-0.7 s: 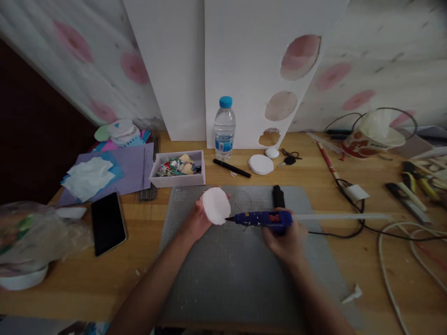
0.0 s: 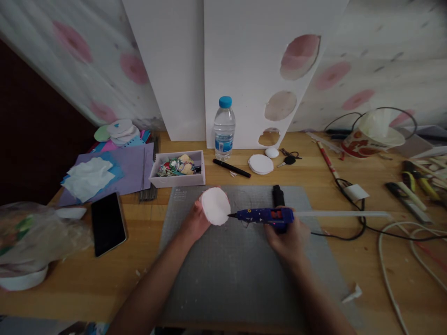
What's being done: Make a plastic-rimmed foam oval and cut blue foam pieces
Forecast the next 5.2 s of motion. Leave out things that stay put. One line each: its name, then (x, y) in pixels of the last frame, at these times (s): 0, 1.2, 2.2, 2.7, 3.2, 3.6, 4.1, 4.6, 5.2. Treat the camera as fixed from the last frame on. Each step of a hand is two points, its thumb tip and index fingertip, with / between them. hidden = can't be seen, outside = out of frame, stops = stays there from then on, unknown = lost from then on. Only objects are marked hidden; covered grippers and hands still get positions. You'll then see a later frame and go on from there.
white foam oval: (216, 206) (217, 207) (208, 204) (206, 205) (206, 206) (206, 210) (197, 208) (192, 202) (196, 209)
blue hot glue gun: (267, 216) (271, 215) (337, 234) (379, 246) (385, 250) stops
thin curled clear plastic strip: (241, 197) (241, 197) (241, 197) (241, 197) (233, 213) (230, 213) (231, 212) (234, 211) (225, 222)
left hand: (196, 202)/(220, 189) (196, 203)/(221, 190) (184, 198)/(211, 187) (181, 201)/(210, 190) (182, 200)/(209, 191) (181, 200)/(214, 192) (173, 194)/(205, 188) (168, 189)/(198, 182) (173, 194)/(207, 188)

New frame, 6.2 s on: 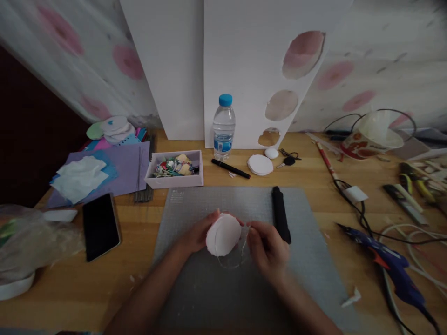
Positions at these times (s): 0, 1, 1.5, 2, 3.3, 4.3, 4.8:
white foam oval: (223, 234) (226, 235) (226, 236) (228, 235) (232, 225) stops
thin curled clear plastic strip: (236, 249) (238, 243) (238, 243) (237, 241) (241, 227) (239, 229) (233, 229)
left hand: (218, 208)/(241, 225) (222, 214)/(243, 221) (223, 218)/(242, 222) (223, 216)/(242, 221) (221, 227)/(244, 223) (222, 221)/(243, 221) unknown
right hand: (252, 230)/(247, 227) (253, 227)/(249, 224) (249, 225)/(245, 223) (249, 226)/(244, 223) (250, 215)/(250, 217) (249, 218)/(247, 219) (249, 219)/(244, 219)

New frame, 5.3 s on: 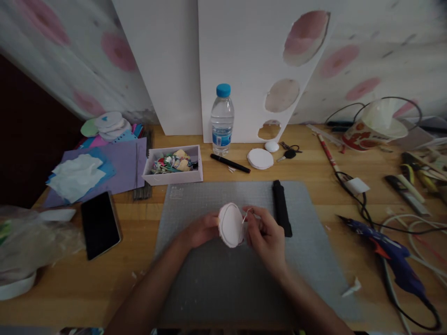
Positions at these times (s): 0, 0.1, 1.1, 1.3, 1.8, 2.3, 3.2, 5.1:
white foam oval: (230, 225) (231, 226) (230, 232) (230, 234) (222, 208) (228, 212) (231, 217) (222, 232)
thin curled clear plastic strip: (234, 226) (234, 226) (233, 232) (233, 233) (240, 199) (243, 201) (245, 206) (221, 239)
right hand: (247, 215)/(243, 212) (248, 216)/(243, 211) (273, 221)/(251, 211) (259, 213)/(247, 212) (275, 217)/(275, 212) (235, 229)/(244, 222) (236, 230)/(239, 227) (235, 227)/(237, 225)

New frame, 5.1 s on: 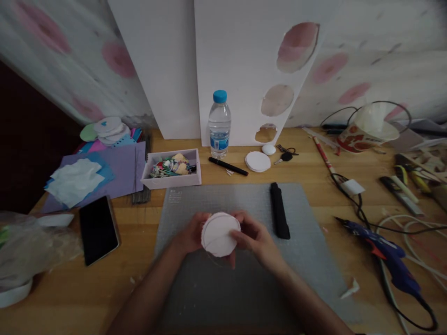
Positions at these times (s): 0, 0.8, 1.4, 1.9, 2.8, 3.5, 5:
white foam oval: (221, 234) (226, 216) (229, 210) (227, 212) (217, 198) (223, 209) (226, 215)
thin curled clear plastic strip: (219, 242) (219, 214) (227, 211) (227, 214) (216, 200) (223, 211) (226, 218)
left hand: (213, 212)/(232, 224) (213, 214)/(216, 208) (219, 216)/(215, 212) (215, 214)/(212, 210) (205, 201)/(206, 199) (210, 208)/(212, 204) (213, 211)/(214, 208)
right hand: (233, 230)/(235, 228) (236, 217)/(242, 221) (240, 213)/(244, 218) (237, 224)/(234, 212) (237, 225)/(241, 227) (247, 212)/(237, 215) (241, 219)/(236, 218)

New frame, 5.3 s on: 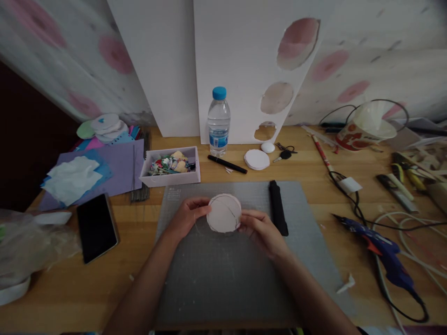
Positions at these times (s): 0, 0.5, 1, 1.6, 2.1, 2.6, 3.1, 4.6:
white foam oval: (224, 213) (221, 216) (221, 217) (220, 217) (220, 216) (222, 217) (221, 219) (224, 224)
thin curled clear plastic strip: (224, 216) (221, 216) (220, 218) (221, 218) (222, 218) (225, 219) (224, 221) (225, 226)
left hand: (212, 209)/(213, 205) (211, 207)/(213, 206) (212, 208)/(214, 206) (212, 209)/(214, 206) (213, 209)/(214, 207) (214, 210)/(214, 208) (213, 211)/(212, 210) (218, 216)/(215, 215)
right hand: (238, 218)/(234, 216) (245, 214)/(237, 212) (237, 223)/(232, 214) (235, 223)/(232, 217) (235, 222)/(233, 217) (236, 222)/(233, 217) (239, 216)/(233, 214) (249, 211)/(249, 212)

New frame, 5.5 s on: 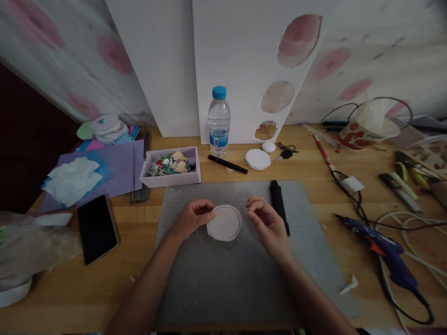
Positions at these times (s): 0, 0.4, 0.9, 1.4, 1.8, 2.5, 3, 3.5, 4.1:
white foam oval: (223, 223) (224, 223) (223, 223) (225, 224) (228, 230) (226, 230) (227, 230) (233, 226) (232, 214)
thin curled clear plastic strip: (226, 226) (225, 226) (224, 225) (226, 227) (229, 234) (228, 235) (227, 234) (233, 230) (232, 217)
left hand: (219, 215)/(215, 214) (218, 216)/(215, 215) (218, 215)/(215, 214) (218, 216)/(215, 217) (222, 226)/(225, 226) (221, 223)/(220, 224) (222, 222)/(222, 223) (220, 220)/(226, 211) (218, 214)/(219, 211)
right hand: (250, 210)/(250, 214) (258, 207)/(253, 218) (239, 220)/(236, 218) (248, 213)/(248, 215) (239, 222)/(235, 219) (239, 222)/(238, 224) (240, 221)/(242, 224) (246, 213)/(246, 218) (245, 215)/(238, 210)

